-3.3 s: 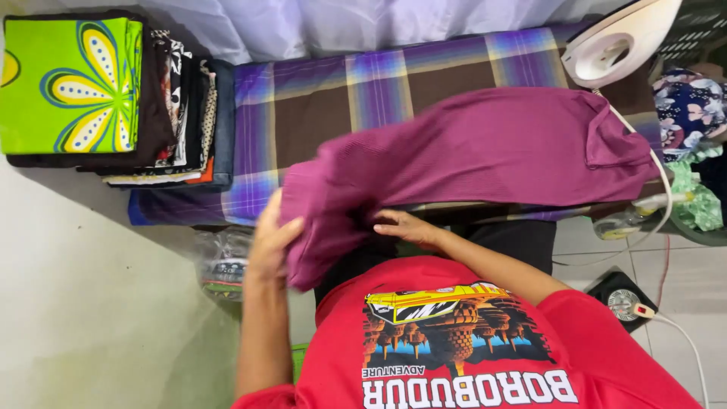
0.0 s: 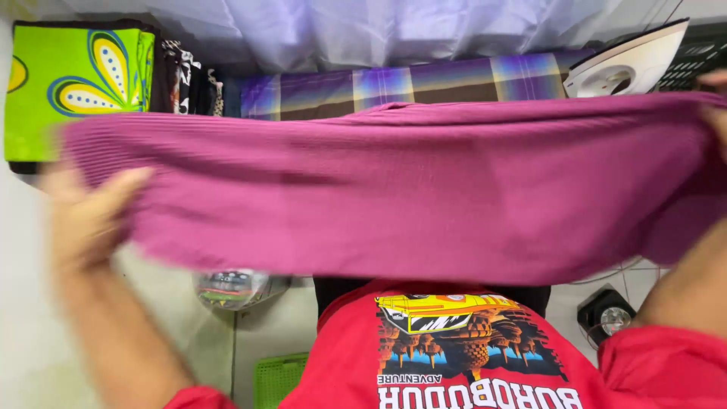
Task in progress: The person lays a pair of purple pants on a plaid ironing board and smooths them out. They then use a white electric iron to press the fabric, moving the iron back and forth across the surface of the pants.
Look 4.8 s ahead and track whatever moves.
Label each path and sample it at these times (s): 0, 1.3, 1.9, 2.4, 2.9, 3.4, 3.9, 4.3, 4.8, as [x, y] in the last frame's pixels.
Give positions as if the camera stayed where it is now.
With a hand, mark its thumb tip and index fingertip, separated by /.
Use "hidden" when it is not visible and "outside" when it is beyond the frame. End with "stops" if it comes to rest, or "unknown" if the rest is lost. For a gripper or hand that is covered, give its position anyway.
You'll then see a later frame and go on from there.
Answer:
purple pants: [398, 191] [435, 152] [443, 153] [446, 153] [356, 176] [322, 194] [326, 217] [401, 111] [424, 144]
left hand: [148, 170]/[105, 126] [265, 145]/[260, 147] [280, 187]/[260, 190] [293, 163]/[300, 164] [128, 191]/[143, 168] [40, 229]/[58, 182] [87, 229]/[39, 228] [120, 107]/[130, 93] [252, 190]/[238, 188]
right hand: [686, 103]/[701, 79] [534, 139]/[530, 137] [531, 203]/[532, 194] [513, 208]/[530, 207] [480, 181]/[476, 177] [560, 160]/[565, 153] [665, 160]/[659, 162] [704, 90]/[701, 96] [564, 170]/[574, 163]

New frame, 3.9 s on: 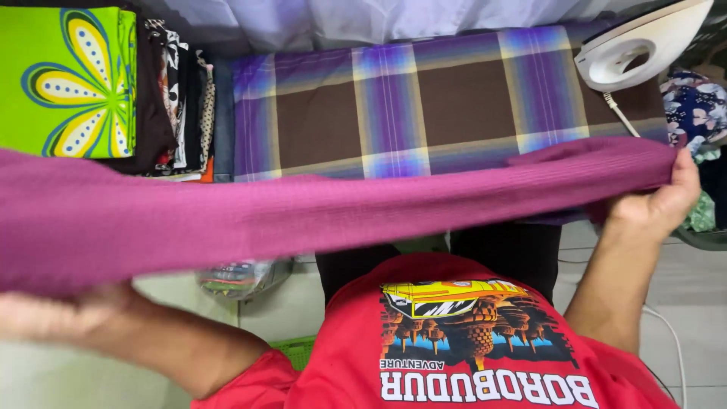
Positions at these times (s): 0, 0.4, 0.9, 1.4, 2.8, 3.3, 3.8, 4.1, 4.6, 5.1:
purple pants: [324, 214] [401, 96] [423, 127] [409, 157] [402, 166] [437, 182] [429, 125] [423, 138] [418, 136] [416, 134]
left hand: [64, 239]/[8, 241] [92, 98]/[102, 81] [244, 178]/[230, 176] [189, 183]/[182, 187] [173, 213]/[174, 217] [157, 134]/[158, 135] [211, 148]/[186, 144] [220, 175]/[207, 178] [328, 168]/[303, 149] [355, 171]/[337, 146]
right hand: [678, 142]/[671, 144] [723, 66]/[719, 71] [568, 151]/[578, 143] [585, 179]/[596, 182] [618, 165]/[624, 171] unknown

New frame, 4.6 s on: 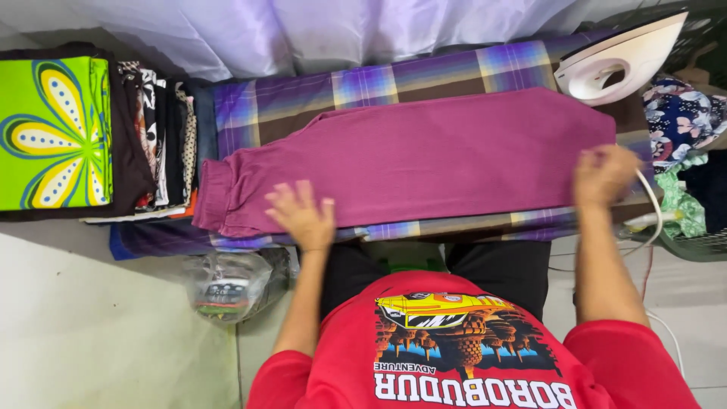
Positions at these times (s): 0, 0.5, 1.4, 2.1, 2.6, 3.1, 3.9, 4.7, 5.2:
purple pants: [411, 162] [409, 162] [400, 161] [400, 161] [400, 161] [393, 162] stops
white electric iron: [619, 62] [619, 62] [696, 51] [473, 160] [523, 154] [523, 154] [513, 153] [562, 117] [507, 182]
left hand: [322, 201]/[296, 183] [349, 201]/[330, 178] stops
right hand: [586, 152]/[594, 150] [529, 139]/[539, 131] [685, 42]/[721, 44] [458, 154]/[484, 145] [540, 102]/[534, 78] [551, 118]/[561, 104] [496, 135]/[529, 127] [536, 93]/[579, 91] [485, 192]/[499, 164]

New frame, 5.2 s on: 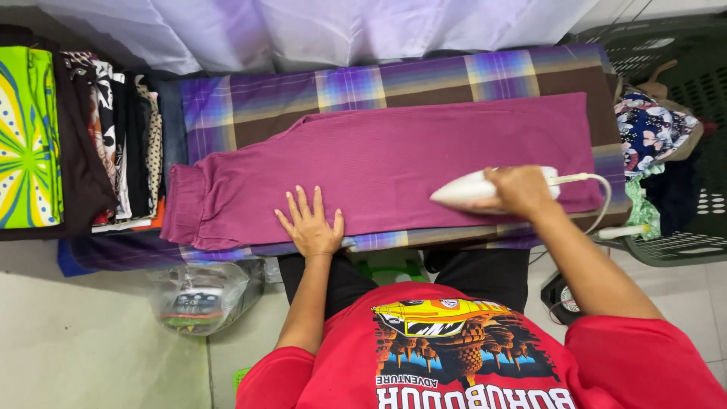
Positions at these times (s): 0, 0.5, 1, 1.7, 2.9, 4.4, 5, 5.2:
white electric iron: [494, 191] [465, 118] [554, 137] [439, 157] [453, 210] [469, 192] [413, 195] [438, 209]
right hand: [476, 203]/[489, 174] [441, 108]/[475, 98] [535, 105]/[580, 116] [430, 148]/[437, 134] [447, 203]/[468, 196] [459, 173]/[476, 176] [401, 202]/[410, 188] [423, 210]/[434, 198]

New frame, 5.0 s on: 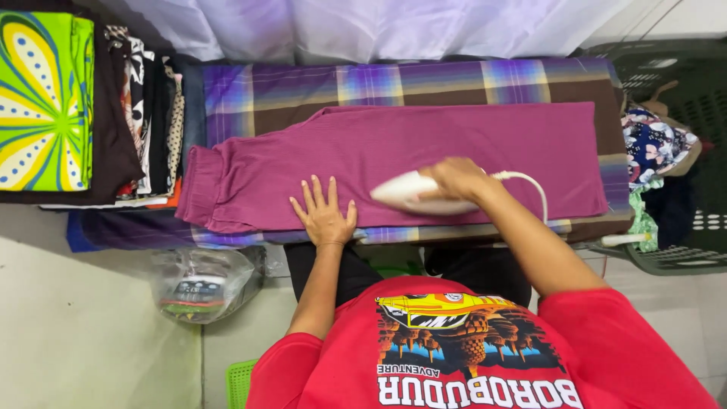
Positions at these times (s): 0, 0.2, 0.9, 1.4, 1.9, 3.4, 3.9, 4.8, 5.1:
white electric iron: [426, 192] [448, 207] [389, 174] [445, 205] [442, 200] [340, 190] [329, 176] [306, 188] [279, 166]
left hand: [352, 201]/[334, 178] [353, 201]/[334, 177] [350, 202]/[331, 178] [334, 154]/[333, 145] [340, 130]/[332, 117] [282, 211]/[266, 193] [281, 216]/[250, 200] [276, 219]/[255, 203] [277, 219]/[255, 204]
right hand: [417, 197]/[426, 184] [438, 205]/[449, 195] [380, 154]/[382, 147] [436, 193]/[454, 186] [431, 191]/[451, 184] [326, 194]/[337, 173] [308, 176]/[325, 158] [289, 190]/[302, 170] [253, 167]/[267, 149]

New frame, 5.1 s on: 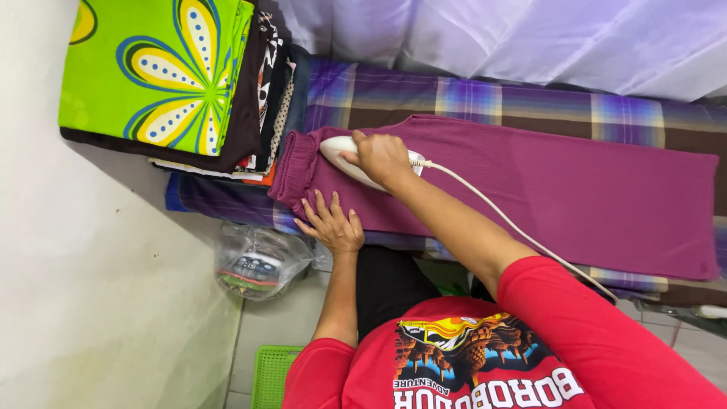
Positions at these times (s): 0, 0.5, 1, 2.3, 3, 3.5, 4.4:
white electric iron: [368, 160] [384, 200] [383, 199] [527, 250] [389, 163] [470, 226] [490, 206]
left hand: [353, 211]/[334, 193] [355, 209]/[318, 192] [351, 213]/[317, 193] [352, 216]/[334, 190] [355, 215]/[336, 190] [354, 215]/[335, 190] [455, 247]/[437, 207]
right hand: [344, 157]/[359, 142] [365, 197]/[378, 181] [361, 197]/[376, 179] [517, 246]/[537, 235] [372, 165]/[389, 148] [453, 219]/[472, 204] [491, 190]/[493, 167]

